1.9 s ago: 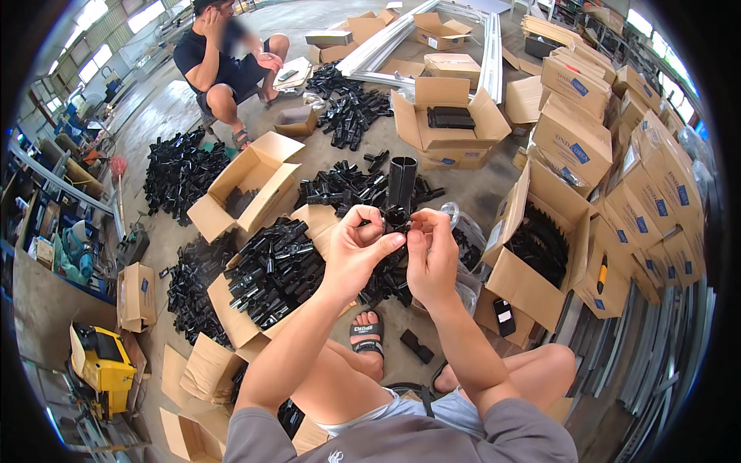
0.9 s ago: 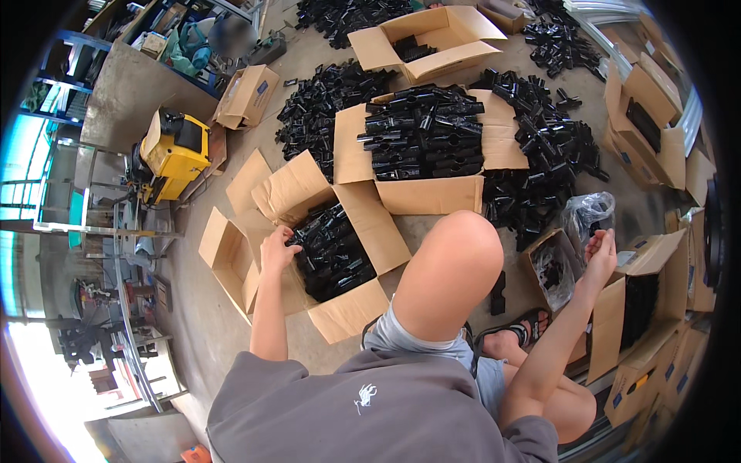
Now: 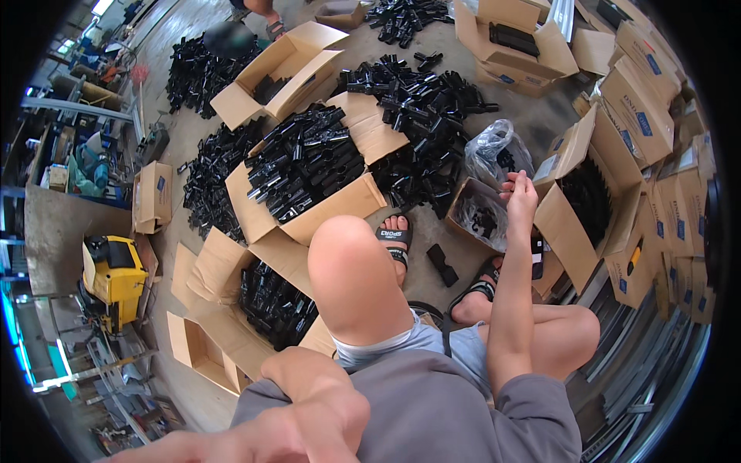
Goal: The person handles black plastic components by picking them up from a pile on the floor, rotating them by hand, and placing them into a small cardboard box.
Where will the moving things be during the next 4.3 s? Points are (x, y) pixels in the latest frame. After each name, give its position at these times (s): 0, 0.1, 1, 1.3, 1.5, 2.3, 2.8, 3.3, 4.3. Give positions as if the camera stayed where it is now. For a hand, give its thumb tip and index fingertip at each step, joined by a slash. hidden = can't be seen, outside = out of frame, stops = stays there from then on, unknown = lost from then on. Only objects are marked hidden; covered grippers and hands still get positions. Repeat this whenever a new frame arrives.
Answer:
black plastic tubular component: (442, 264) (442, 264) (442, 264) (444, 259) (453, 245) (499, 127) (509, 132) (521, 126) (518, 131)
left hand: outside outside (537, 146)/(528, 114) (493, 167)/(486, 147) (476, 168)/(471, 151) (477, 178)/(469, 159) (483, 182)/(483, 168) (493, 184)/(490, 170) (490, 190)/(487, 174)
right hand: (522, 170)/(507, 176) (521, 173)/(506, 179) (446, 268)/(450, 265) (446, 265)/(452, 259) (448, 256)/(456, 255) (506, 141)/(492, 143) (525, 139)/(503, 134) (519, 136)/(501, 125) (513, 132)/(506, 121)

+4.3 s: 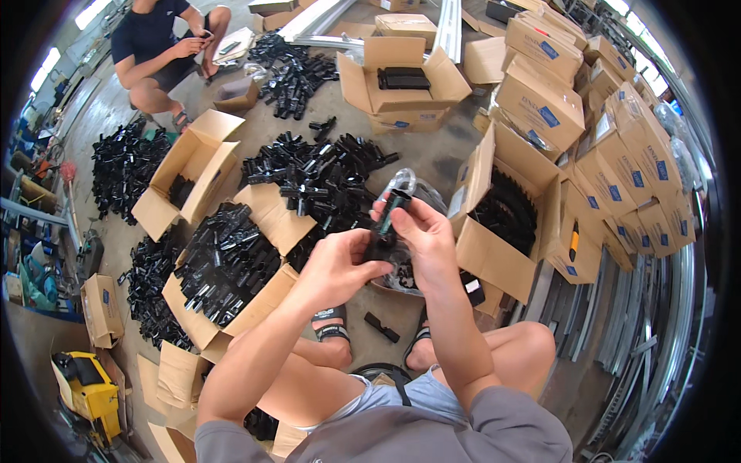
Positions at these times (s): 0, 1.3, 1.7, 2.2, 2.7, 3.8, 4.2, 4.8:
black plastic tubular component: (387, 225) (359, 229) (360, 230) (350, 235) (345, 236) (362, 219) stops
left hand: (387, 269)/(382, 252) (338, 259)/(331, 239) (335, 258)/(327, 240) (327, 257)/(324, 245) (329, 259)/(323, 245) (350, 259)/(359, 200) (352, 262)/(365, 196) (349, 266)/(363, 199)
right hand: (393, 211)/(386, 198) (422, 210)/(425, 204) (431, 193)/(438, 185) (361, 227)/(361, 219) (357, 232)/(357, 224) (382, 215)/(380, 186) (389, 212)/(387, 188) (384, 212)/(381, 189)

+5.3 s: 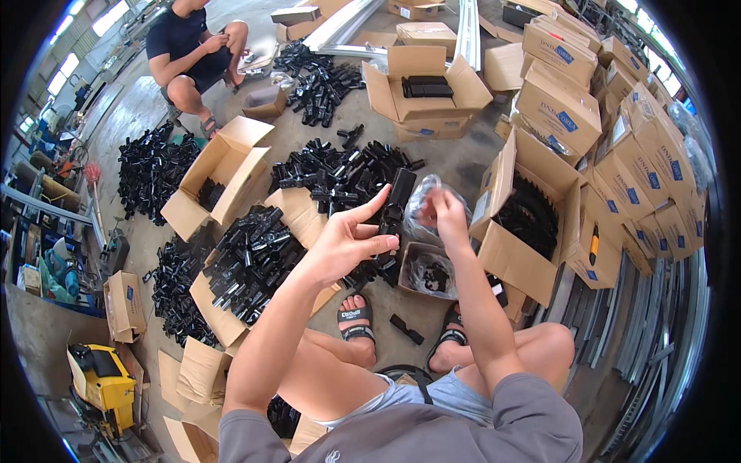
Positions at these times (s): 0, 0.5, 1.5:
black plastic tubular component: (395, 205) (383, 184) (393, 195)
left hand: (396, 244)/(386, 186) (385, 226)/(371, 175) (391, 239)/(383, 178)
right hand: (430, 194)/(422, 204) (437, 270)/(435, 272) (410, 195)/(414, 186)

